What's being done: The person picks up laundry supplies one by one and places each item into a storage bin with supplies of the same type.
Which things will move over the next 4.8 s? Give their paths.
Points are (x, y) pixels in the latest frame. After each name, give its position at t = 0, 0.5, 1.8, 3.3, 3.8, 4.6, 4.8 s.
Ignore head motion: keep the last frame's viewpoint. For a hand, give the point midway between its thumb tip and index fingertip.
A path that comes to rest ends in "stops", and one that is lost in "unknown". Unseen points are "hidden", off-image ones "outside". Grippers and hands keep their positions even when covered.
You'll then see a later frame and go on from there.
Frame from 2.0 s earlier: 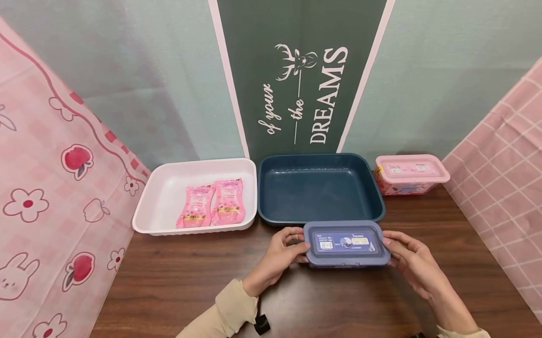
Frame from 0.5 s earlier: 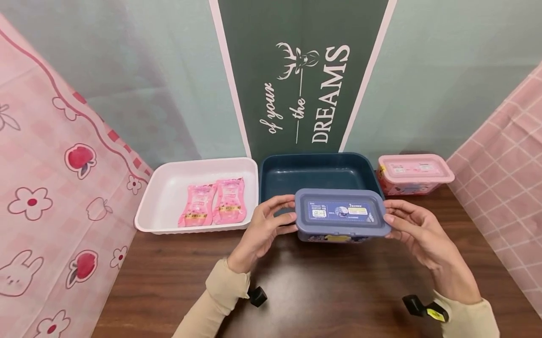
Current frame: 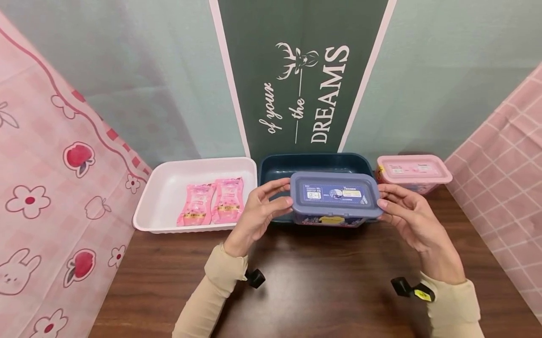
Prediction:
blue laundry pod box: (335, 198) (328, 181) (314, 168) stops
left hand: (296, 192) (289, 179) (287, 168) (288, 173) (290, 173) (290, 173) (291, 182)
right hand: (387, 196) (378, 178) (353, 165) (352, 168) (351, 168) (359, 166) (380, 163)

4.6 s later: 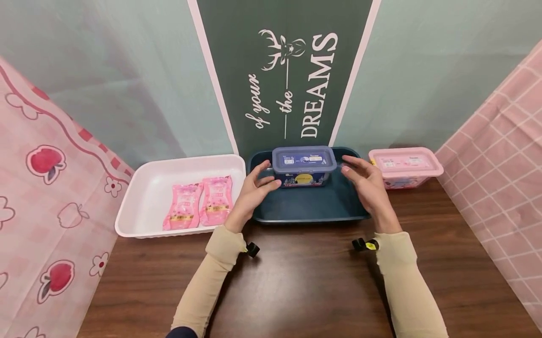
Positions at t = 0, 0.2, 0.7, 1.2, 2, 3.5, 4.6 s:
pink laundry pod box: (405, 167) (405, 167) (405, 167) (405, 168) (412, 186) (421, 211) (419, 230)
left hand: (279, 171) (281, 180) (280, 211) (279, 223) stops
right hand: (351, 161) (373, 158) (402, 173) (410, 173) (417, 192) (424, 220) (421, 242)

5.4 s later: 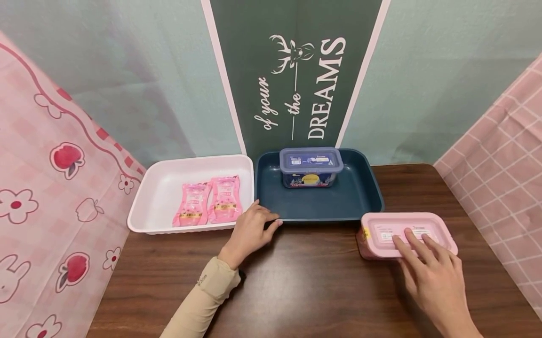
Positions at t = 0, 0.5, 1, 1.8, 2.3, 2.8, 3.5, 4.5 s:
pink laundry pod box: (406, 236) (388, 238) (372, 240) (351, 242) (341, 245) (330, 246) (322, 247) (324, 247)
left hand: (285, 222) (285, 221) (286, 222) (285, 221) (285, 222) (286, 221) (286, 218) (293, 240)
right hand: (405, 252) (388, 255) (373, 258) (352, 262) (342, 266) (333, 269) (358, 258) (369, 245)

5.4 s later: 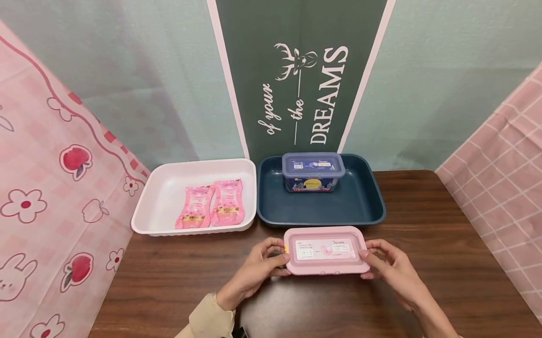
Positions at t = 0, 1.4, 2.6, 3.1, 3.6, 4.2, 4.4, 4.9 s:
pink laundry pod box: (325, 251) (328, 238) (326, 219) (326, 211) (323, 202) (319, 192) stops
left hand: (294, 256) (292, 242) (287, 220) (287, 210) (288, 205) (287, 195) stops
right hand: (368, 254) (374, 241) (372, 219) (372, 209) (369, 202) (361, 197) stops

